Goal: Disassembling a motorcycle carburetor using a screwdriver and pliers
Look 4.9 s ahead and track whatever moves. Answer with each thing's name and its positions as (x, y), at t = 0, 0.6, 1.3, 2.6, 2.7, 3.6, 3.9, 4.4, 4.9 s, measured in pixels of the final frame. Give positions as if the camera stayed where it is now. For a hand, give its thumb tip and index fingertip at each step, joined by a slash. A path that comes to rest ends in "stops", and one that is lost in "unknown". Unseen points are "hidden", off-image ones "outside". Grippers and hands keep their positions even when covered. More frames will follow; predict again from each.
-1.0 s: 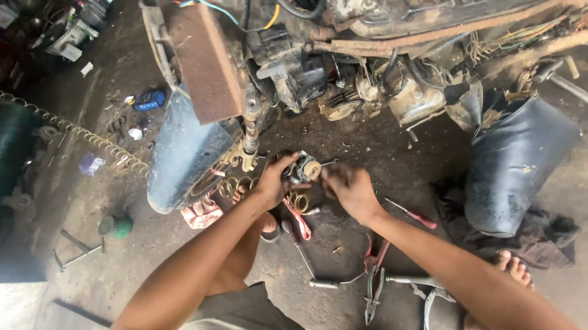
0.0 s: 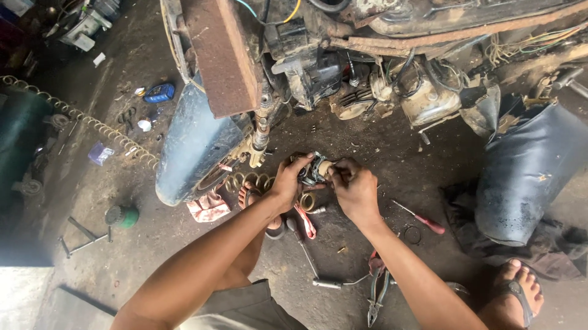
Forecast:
metal carburetor with tan float: (315, 170) (315, 171) (310, 168) (343, 232) (345, 234) (350, 230) stops
red-handled air blow gun: (375, 263) (375, 263) (375, 263) (375, 263) (375, 263) (368, 245) (339, 207) (321, 145) (320, 134)
left hand: (298, 161)/(297, 166) (306, 158)/(304, 164) (306, 151)/(306, 157) (328, 219)/(322, 214) (328, 222)/(321, 218) (319, 211)/(315, 204) (333, 226)/(326, 209) (327, 184)/(320, 176) (322, 150)/(320, 155)
right hand: (333, 170)/(334, 169) (335, 172)/(334, 168) (345, 175)/(342, 168) (341, 250)/(339, 227) (344, 249)/(342, 225) (347, 262)/(351, 268) (343, 190)/(342, 192) (323, 195)/(325, 200) (307, 217)/(310, 214)

